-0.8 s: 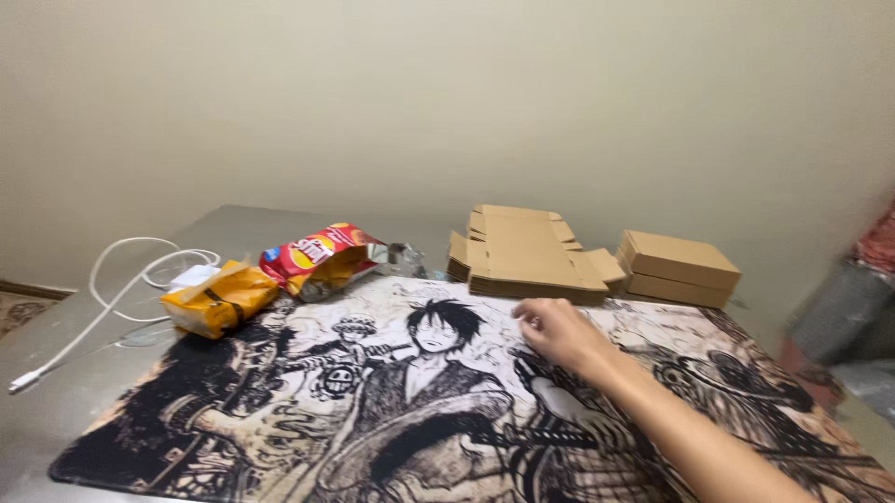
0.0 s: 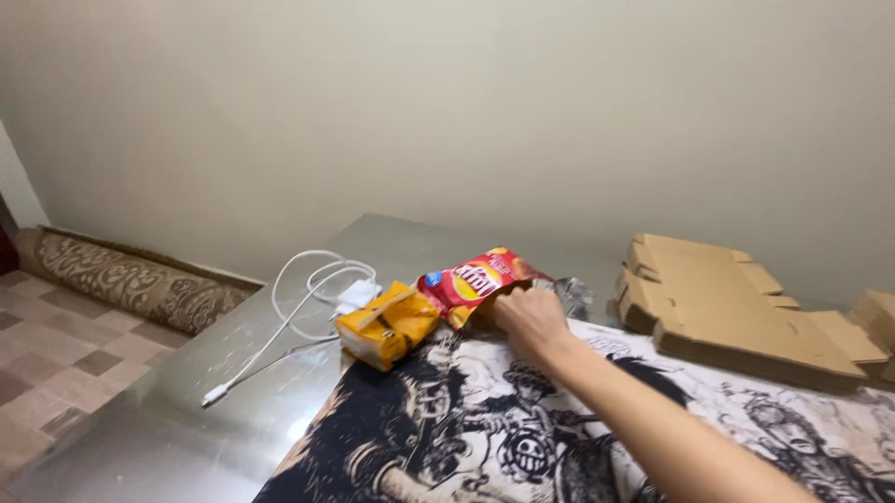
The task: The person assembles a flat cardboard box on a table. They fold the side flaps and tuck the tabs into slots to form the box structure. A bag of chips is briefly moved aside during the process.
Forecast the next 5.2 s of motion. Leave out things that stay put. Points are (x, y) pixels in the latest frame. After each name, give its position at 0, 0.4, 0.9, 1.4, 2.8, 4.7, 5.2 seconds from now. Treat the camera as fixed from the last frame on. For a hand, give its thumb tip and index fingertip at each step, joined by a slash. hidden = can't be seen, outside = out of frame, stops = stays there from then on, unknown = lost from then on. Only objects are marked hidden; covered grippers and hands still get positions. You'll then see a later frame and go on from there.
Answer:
red Lay's chip bag: (475, 286) (479, 287) (481, 285) (489, 289) (489, 301) stops
right hand: (509, 321)/(512, 325) (513, 321)/(510, 326) (537, 327)/(520, 320) (537, 318)/(509, 306) (522, 384)/(509, 379) unknown

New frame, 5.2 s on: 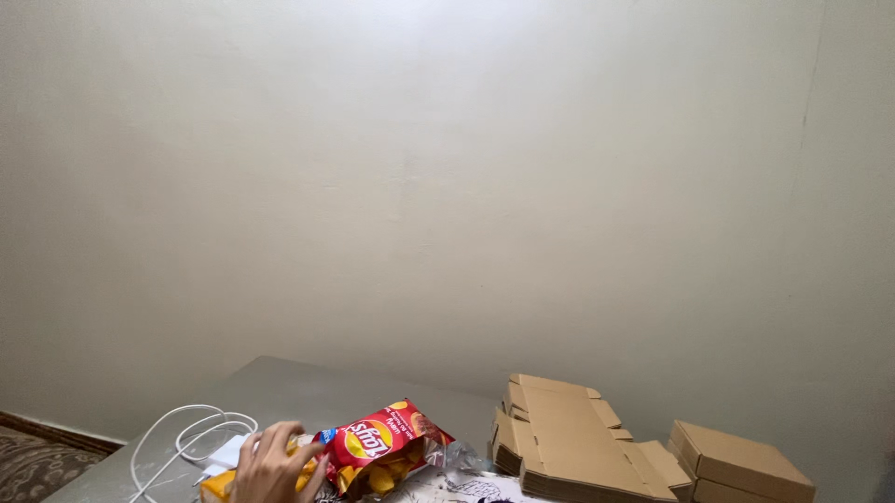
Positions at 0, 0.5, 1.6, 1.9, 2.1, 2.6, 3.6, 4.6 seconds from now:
flat cardboard box blank: (576, 439) (576, 439) (576, 439) (583, 431) (582, 431) (588, 430) outside outside
left hand: (328, 463)/(320, 451) (363, 381)/(373, 353) (531, 415)/(505, 403) (518, 424)/(514, 434) (514, 423)/(512, 427) (519, 422)/(519, 418) outside/(523, 500) unknown

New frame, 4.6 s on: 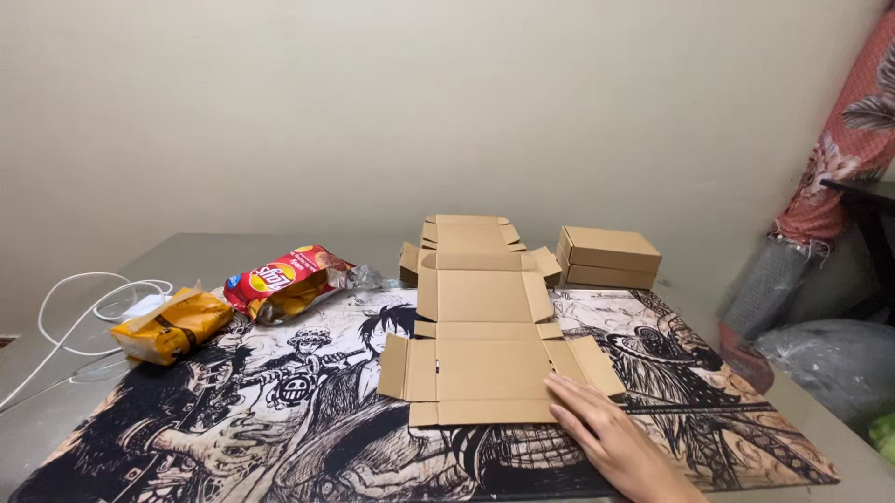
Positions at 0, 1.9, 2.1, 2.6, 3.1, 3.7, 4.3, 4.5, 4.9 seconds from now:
right hand: (556, 423)/(545, 389) (556, 423)/(545, 393) (557, 424)/(545, 394) (554, 427)/(543, 392) (557, 425)/(549, 405) (561, 425)/(556, 408) stops

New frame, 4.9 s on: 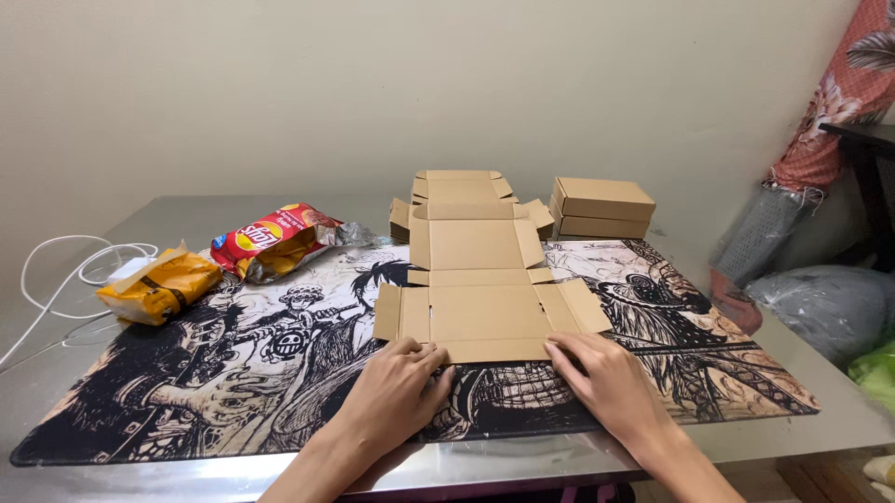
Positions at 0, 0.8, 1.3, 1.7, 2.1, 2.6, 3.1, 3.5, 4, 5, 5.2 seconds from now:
left hand: (455, 378)/(443, 372) (456, 376)/(438, 385) (454, 377)/(442, 384) (461, 381)/(447, 376) (465, 385)/(447, 379) (469, 390)/(463, 377) stops
right hand: (552, 362)/(549, 349) (563, 360)/(556, 352) (551, 362)/(550, 355) (542, 367)/(543, 350) (542, 368)/(543, 352) (536, 374)/(535, 358) (531, 376)/(524, 361) (527, 380)/(520, 363) stops

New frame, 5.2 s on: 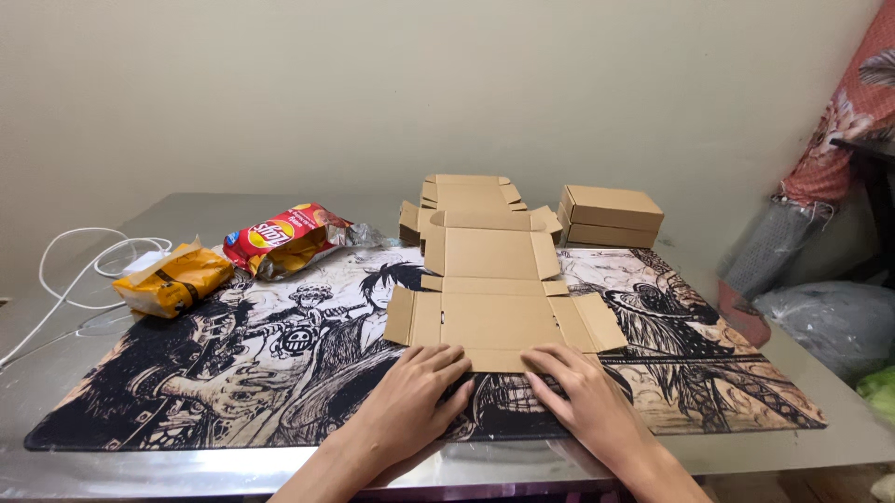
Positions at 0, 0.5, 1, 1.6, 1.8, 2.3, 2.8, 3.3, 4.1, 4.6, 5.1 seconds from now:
left hand: (476, 392)/(471, 380) (475, 395)/(476, 369) (473, 390)/(475, 362) (474, 395)/(474, 377) (473, 394)/(475, 366) (473, 394)/(474, 373) (473, 391)/(475, 373) (473, 392)/(474, 371) (474, 388)/(475, 376) (479, 388)/(475, 365) (519, 396)/(494, 358)
right hand: (528, 386)/(522, 364) (530, 385)/(524, 367) (531, 381)/(525, 360) (535, 383)/(531, 363) (540, 378)/(538, 358) (537, 382)/(533, 360) (537, 383)/(531, 359) (535, 384)/(530, 364) (533, 381)/(525, 361) (524, 385)/(518, 363) (511, 385)/(502, 358)

